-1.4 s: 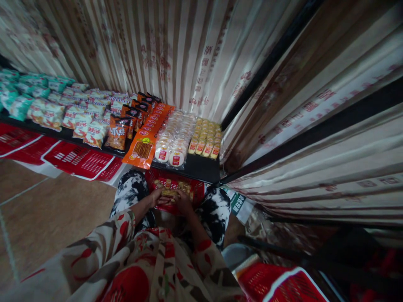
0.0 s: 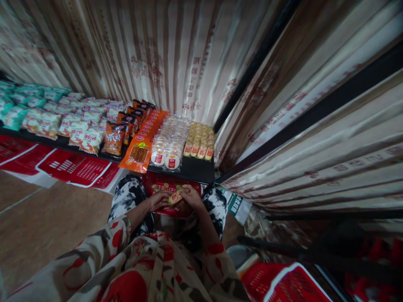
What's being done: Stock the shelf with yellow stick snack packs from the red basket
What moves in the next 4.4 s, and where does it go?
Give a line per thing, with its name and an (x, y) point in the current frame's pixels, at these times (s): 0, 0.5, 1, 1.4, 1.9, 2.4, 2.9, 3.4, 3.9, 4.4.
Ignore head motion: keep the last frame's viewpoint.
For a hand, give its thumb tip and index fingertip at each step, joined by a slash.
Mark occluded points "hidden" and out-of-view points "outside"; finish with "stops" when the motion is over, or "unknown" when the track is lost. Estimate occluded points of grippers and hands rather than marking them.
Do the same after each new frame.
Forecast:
yellow stick snack pack with red label: (176, 197) (181, 194) (186, 179) (190, 172) (191, 161) (189, 153) stops
left hand: (170, 198)/(173, 195) (180, 196)/(178, 194) (185, 183)/(183, 181) (187, 176)/(187, 173) (183, 175)/(190, 167) (187, 172)/(191, 160) (189, 168)/(191, 157) (190, 166)/(191, 157) (190, 167)/(193, 158) (186, 178)/(192, 171)
right hand: (180, 192)/(181, 188) (182, 189)/(184, 183) (186, 183)/(189, 175) (189, 178)/(189, 174) (190, 168)/(190, 164) (190, 161)/(189, 158) (189, 159)/(190, 157) (190, 161)/(189, 160) (190, 163)/(188, 160) (191, 171)/(189, 168)

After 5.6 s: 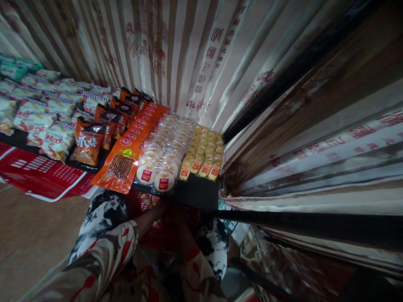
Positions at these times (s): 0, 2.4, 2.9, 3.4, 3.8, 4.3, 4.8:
yellow stick snack pack with red label: hidden hidden (170, 216) (176, 214) (187, 204) (192, 196) (193, 191)

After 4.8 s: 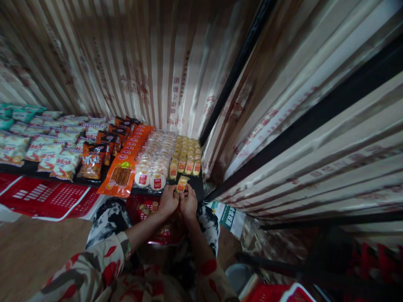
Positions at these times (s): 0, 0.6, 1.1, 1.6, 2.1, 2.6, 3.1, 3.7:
yellow stick snack pack with red label: (181, 185) (182, 178) (183, 174) (181, 172) stops
left hand: (176, 193)/(179, 188) (177, 191)/(180, 181) (176, 187)/(180, 180) (175, 189)/(179, 178) (175, 190)/(177, 179) (174, 191)/(178, 179) (176, 190)/(180, 178) (176, 187)/(182, 177)
right hand: (183, 192)/(185, 184) (183, 184)/(185, 178) (185, 180)/(187, 175) (183, 178)/(185, 174) (185, 177)/(187, 173) (183, 176)/(184, 172) stops

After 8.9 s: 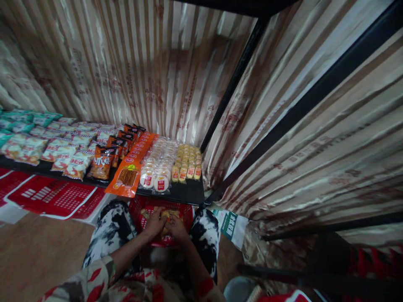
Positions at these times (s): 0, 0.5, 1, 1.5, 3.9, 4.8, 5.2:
yellow stick snack pack with red label: (165, 216) (173, 208) (179, 201) (181, 194) (192, 185) (191, 178) (191, 175)
left hand: (164, 216)/(165, 210) (170, 207)/(170, 204) (172, 203)/(175, 201) (174, 201)/(178, 194) (185, 191)/(190, 185) (187, 187)/(191, 180) (188, 185)/(191, 180)

